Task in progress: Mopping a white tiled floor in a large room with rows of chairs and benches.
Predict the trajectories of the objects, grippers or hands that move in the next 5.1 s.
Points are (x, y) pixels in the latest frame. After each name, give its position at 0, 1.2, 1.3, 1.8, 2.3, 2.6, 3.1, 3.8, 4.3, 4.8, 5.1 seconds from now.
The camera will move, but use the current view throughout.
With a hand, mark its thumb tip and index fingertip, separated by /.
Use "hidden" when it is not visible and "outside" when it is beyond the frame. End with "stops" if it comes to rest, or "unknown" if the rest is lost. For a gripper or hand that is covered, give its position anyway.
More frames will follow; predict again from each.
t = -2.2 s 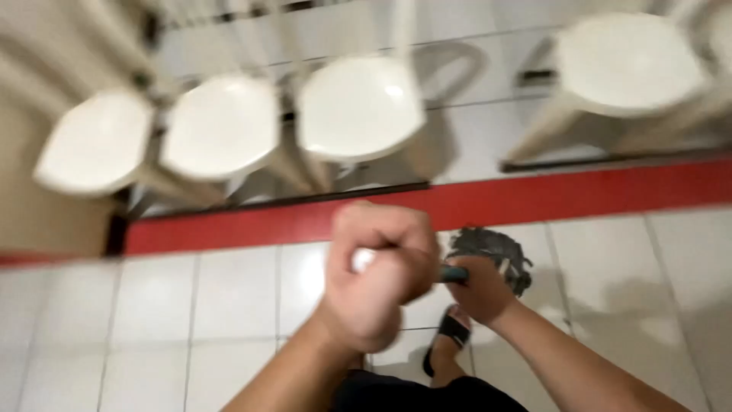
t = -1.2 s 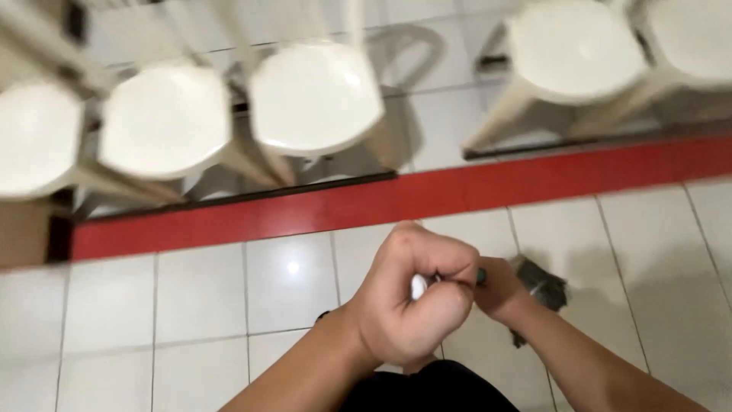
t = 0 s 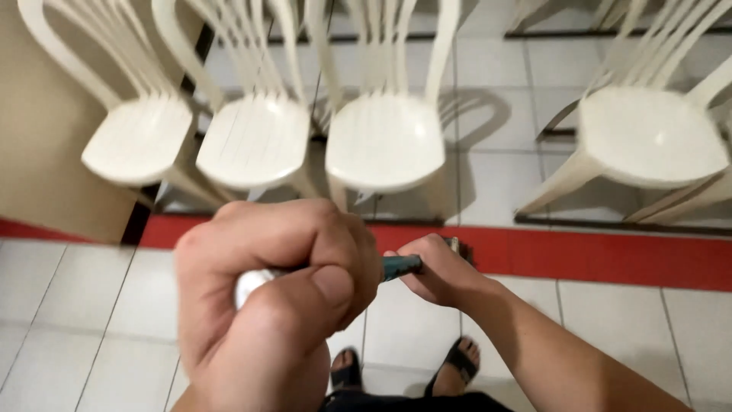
string mop with teal handle and dark gray head: (407, 264) (479, 223) (486, 206) (504, 176) (516, 130) (518, 105) (509, 41) outside outside outside outside
left hand: (321, 296)/(311, 308) (464, 338)/(466, 330) (477, 310)/(483, 309) (522, 235)/(527, 242) (541, 173)/(537, 172) (532, 147)/(523, 143) (510, 75)/(504, 82) (502, 18)/(508, 23) outside outside outside
right hand: (389, 261)/(413, 278) (457, 276)/(452, 261) (465, 260)/(461, 231) (499, 228)/(489, 203) (514, 190)/(503, 154) (513, 161)/(500, 138) (538, 110)/(504, 86) (520, 49)/(494, 34) outside outside outside

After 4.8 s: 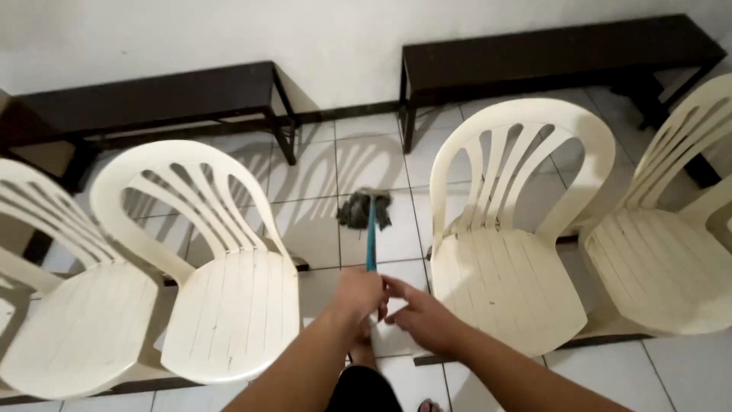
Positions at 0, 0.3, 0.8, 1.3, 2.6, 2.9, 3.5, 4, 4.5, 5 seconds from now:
string mop with teal handle and dark gray head: (372, 243) (364, 204) (293, 119) (210, 98) (244, 10) outside (184, 9) (197, 2) outside outside
left hand: (373, 283)/(383, 287) (370, 238)/(377, 242) (269, 155)/(278, 168) (150, 40)/(134, 53) outside outside outside outside outside outside
right hand: (400, 320)/(380, 279) (402, 285)/(390, 256) (344, 185)/(342, 141) (231, 160)/(231, 164) (279, 78)/(283, 81) (202, 89)/(207, 92) (220, 87)/(225, 82) (215, 59)/(215, 57) (329, 60)/(327, 63) (380, 67)/(376, 68)

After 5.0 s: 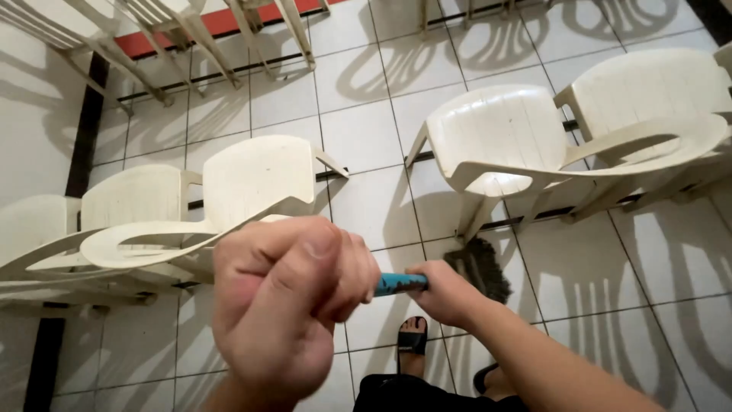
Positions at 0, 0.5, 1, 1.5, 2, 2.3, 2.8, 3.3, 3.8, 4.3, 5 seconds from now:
string mop with teal handle and dark gray head: (412, 282) outside outside outside (589, 315) outside outside outside outside outside outside
left hand: (316, 232)/(320, 305) outside outside outside (712, 339)/(665, 403) outside outside outside outside outside outside
right hand: (408, 291)/(415, 293) (720, 297)/(715, 293) outside (641, 304)/(649, 309) (522, 311)/(537, 314) (699, 281)/(709, 287) outside outside outside outside outside

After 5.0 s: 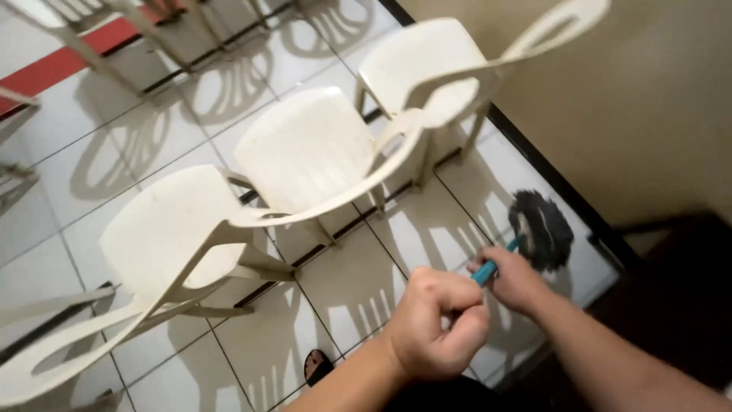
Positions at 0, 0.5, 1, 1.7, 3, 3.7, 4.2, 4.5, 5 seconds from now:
string mop with teal handle and dark gray head: (488, 270) outside outside (553, 260) (520, 270) (245, 399) outside outside outside
left hand: (476, 314)/(452, 327) outside outside (566, 273)/(551, 285) (532, 265)/(517, 285) outside outside outside outside
right hand: (471, 271)/(481, 269) outside outside (532, 272)/(533, 259) (489, 278)/(480, 272) (304, 374)/(305, 366) outside outside outside

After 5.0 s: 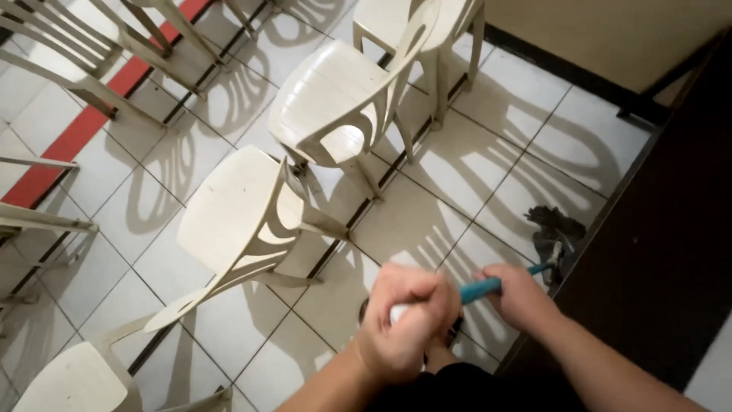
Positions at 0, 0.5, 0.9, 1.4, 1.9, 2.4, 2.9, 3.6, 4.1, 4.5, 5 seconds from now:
string mop with teal handle and dark gray head: (488, 286) (304, 403) outside outside outside outside outside outside outside outside outside
left hand: (430, 312)/(427, 330) outside outside outside outside outside outside outside outside outside outside
right hand: (478, 280)/(491, 290) (353, 373)/(352, 364) outside outside outside outside outside outside outside outside outside

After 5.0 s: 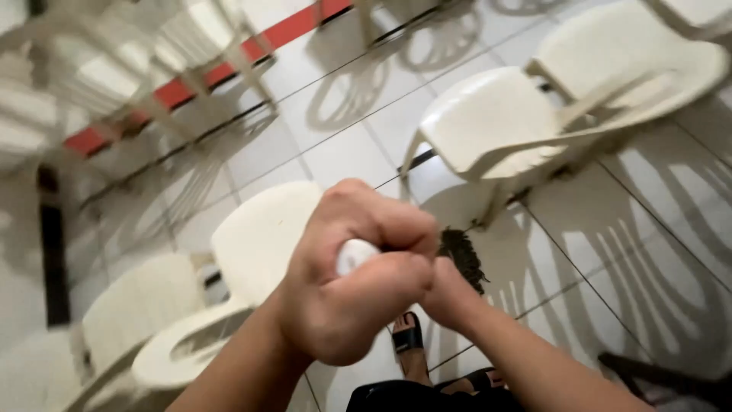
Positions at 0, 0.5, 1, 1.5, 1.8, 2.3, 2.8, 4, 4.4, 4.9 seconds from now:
string mop with teal handle and dark gray head: (440, 257) outside outside outside outside outside outside outside outside outside
left hand: (411, 274)/(393, 287) outside outside outside outside unknown
right hand: (394, 271)/(393, 273) outside outside outside (709, 160)/(701, 162) outside outside outside outside outside

